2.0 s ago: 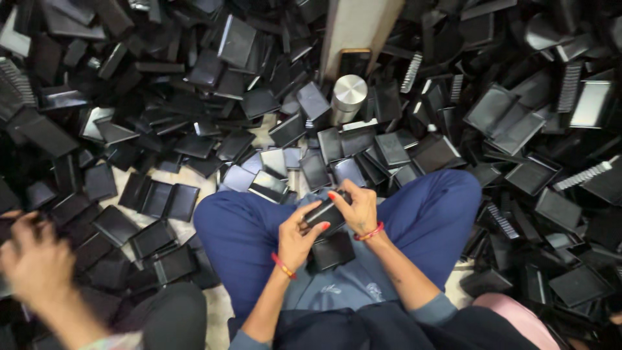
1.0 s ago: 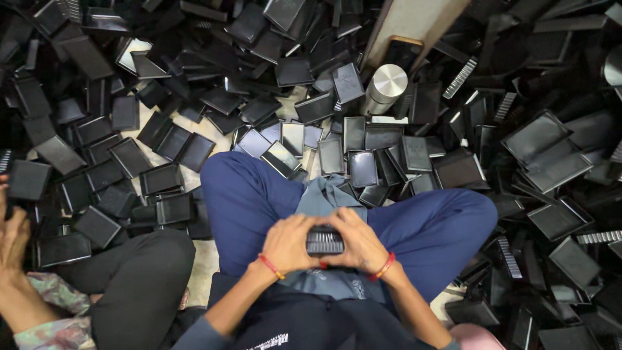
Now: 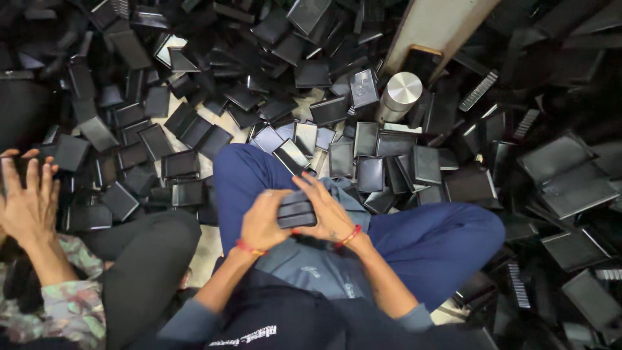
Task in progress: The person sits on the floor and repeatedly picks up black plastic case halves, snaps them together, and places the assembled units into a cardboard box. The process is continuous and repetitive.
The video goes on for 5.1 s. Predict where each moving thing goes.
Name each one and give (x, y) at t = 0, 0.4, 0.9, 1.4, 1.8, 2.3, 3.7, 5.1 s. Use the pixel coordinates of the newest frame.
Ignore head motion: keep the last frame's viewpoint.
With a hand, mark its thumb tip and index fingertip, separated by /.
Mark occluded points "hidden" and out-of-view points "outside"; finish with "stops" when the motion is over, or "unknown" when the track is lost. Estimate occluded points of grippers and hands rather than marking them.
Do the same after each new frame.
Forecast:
black ribbed plastic case: hidden hidden hidden hidden hidden (156, 101) (254, 148) (222, 174)
left hand: (292, 225)/(286, 191) outside outside (46, 295)/(21, 294) (303, 148)/(307, 146) (226, 125)/(241, 108) (303, 151)/(314, 145) (281, 150)/(286, 145)
right hand: (296, 231)/(300, 178) (324, 192)/(342, 152) (337, 174)/(338, 156) (329, 201)/(330, 180) (332, 200)/(332, 188) (281, 147)/(280, 133) (307, 155)/(317, 139) (311, 141)/(319, 149)

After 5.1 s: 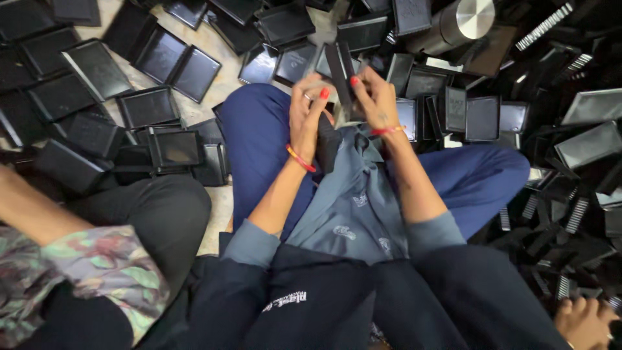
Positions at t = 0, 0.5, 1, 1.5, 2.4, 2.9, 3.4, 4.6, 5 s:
black ribbed plastic case: (328, 144) (328, 144) (328, 144) (328, 144) (347, 167) (344, 159) (341, 151) (355, 189) (355, 189)
black plastic case half: (340, 76) (323, 101) (349, 129) (368, 142) (365, 143) (359, 150) (354, 144) (395, 199) (395, 199)
black plastic case half: hidden hidden (372, 111) (384, 134) (360, 132) (341, 140) (341, 133) hidden hidden
black plastic case half: hidden hidden hidden hidden hidden hidden hidden (386, 141) (411, 144)
left hand: (323, 94)/(321, 84) (306, 87)/(339, 81) (348, 109)/(358, 110) (358, 119)/(366, 115) (322, 98)/(347, 94) (327, 113)/(336, 125) (312, 95)/(333, 100) (363, 146)/(374, 135) (363, 143)/(373, 142)
right hand: (350, 79)/(355, 88) (357, 43)/(341, 6) (389, 110)/(395, 70) (391, 124)/(381, 103) (350, 150)/(374, 130) (322, 170)/(347, 147) (373, 122)/(391, 114) (374, 152)/(393, 113) (429, 131)/(410, 106)

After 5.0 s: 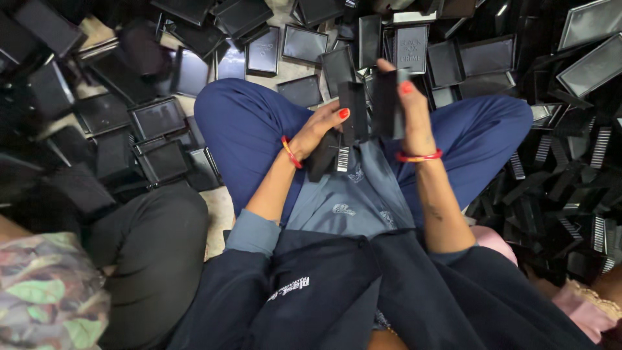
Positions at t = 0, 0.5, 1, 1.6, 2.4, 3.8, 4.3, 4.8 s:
black ribbed plastic case: (321, 159) (321, 159) (321, 159) (320, 124) (327, 131) hidden hidden hidden
black plastic case half: (341, 157) (341, 157) (341, 157) (327, 110) (325, 115) hidden hidden hidden
black plastic case half: (353, 112) (352, 114) (360, 104) (332, 97) (335, 104) hidden hidden hidden
black plastic case half: (390, 103) (362, 112) (367, 103) (337, 93) (336, 98) hidden hidden hidden
left hand: (345, 114)/(357, 112) (350, 114)/(355, 103) (322, 91)/(329, 75) (281, 83)/(306, 72) (316, 109)/(327, 91) (254, 57)/(283, 57) (287, 85)/(307, 75) (299, 145)/(312, 133)
right hand: (404, 84)/(382, 63) (356, 99)/(354, 71) (360, 100)/(370, 75) (323, 145)/(350, 90) (319, 141)/(347, 108) outside unknown

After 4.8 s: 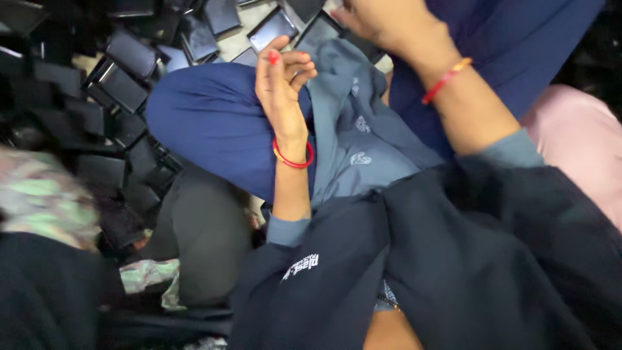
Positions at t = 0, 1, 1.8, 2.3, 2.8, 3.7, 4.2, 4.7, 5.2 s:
black plastic case half: hidden (275, 63) (297, 28) (300, 41) (305, 43) outside outside outside outside
left hand: (268, 55)/(279, 39) (260, 56)/(254, 39) (271, 24)/(284, 14) (271, 23)/(287, 8) (279, 23)/(288, 14) (283, 38)/(265, 9) (250, 20)/(211, 3) (286, 37)/(251, 36) (267, 68)/(238, 45)

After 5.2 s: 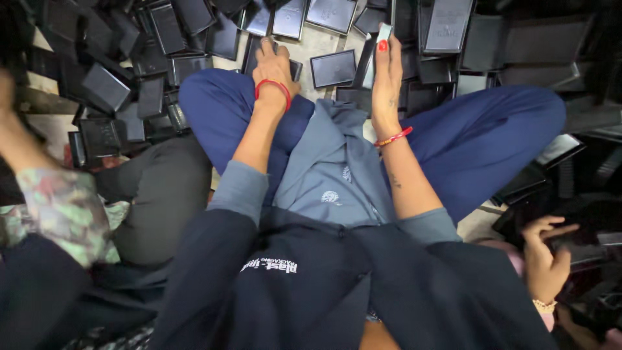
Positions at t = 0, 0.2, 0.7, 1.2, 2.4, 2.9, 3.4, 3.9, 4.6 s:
black plastic case half: (373, 58) (365, 60) (357, 67) (343, 77) (357, 89) (337, 63) (336, 70) stops
black plastic case half: (290, 71) (290, 71) (290, 66) (322, 85) (354, 92) (337, 63) (336, 70) stops
left hand: (297, 86)/(282, 53) (298, 90)/(283, 50) (295, 79)/(285, 37) (315, 67)/(319, 45) (341, 111)/(343, 96) (327, 72)/(314, 56) (327, 57)/(313, 32) (293, 21)/(287, 6) (311, 20)/(311, 6)
right hand: (381, 48)/(382, 32) (381, 48)/(377, 31) (367, 51)/(364, 39) (344, 62)/(339, 44) (381, 39)/(378, 63) (351, 48)/(359, 41) (332, 23)/outside (358, 22)/outside (416, 84)/(425, 79)

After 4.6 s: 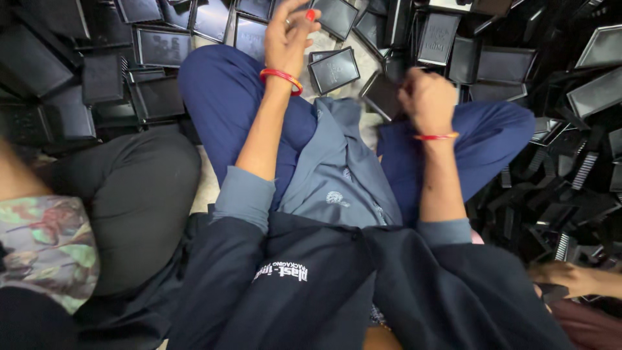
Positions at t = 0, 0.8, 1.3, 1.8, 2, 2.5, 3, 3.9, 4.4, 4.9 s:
black plastic case half: (334, 70) (348, 46) (346, 40) (354, 49) (356, 59) (358, 69) (368, 70) (340, 63) (331, 64) (331, 64)
black plastic case half: hidden hidden hidden (393, 61) (375, 62) (365, 63) (370, 68) (340, 63) (331, 64) (331, 64)
black plastic case half: hidden hidden hidden hidden hidden hidden hidden (376, 29) (430, 43) (419, 57)
left hand: (308, 17)/(307, 2) (330, 32)/(365, 40) (321, 21)/(363, 39) (349, 42)/(361, 47) (352, 53)/(361, 52) (358, 68)/(356, 52) (360, 80)/(358, 61) (334, 68)/(321, 38) unknown
right hand: (400, 93)/(409, 89) (400, 23)/(408, 18) (381, 25)/(399, 6) (410, 57)/(404, 23) (383, 58)/(386, 26) (367, 66)/(375, 30) (392, 61)/(396, 42) (367, 50)/(387, 21) (416, 62)/(445, 22) (431, 55)/(430, 28)

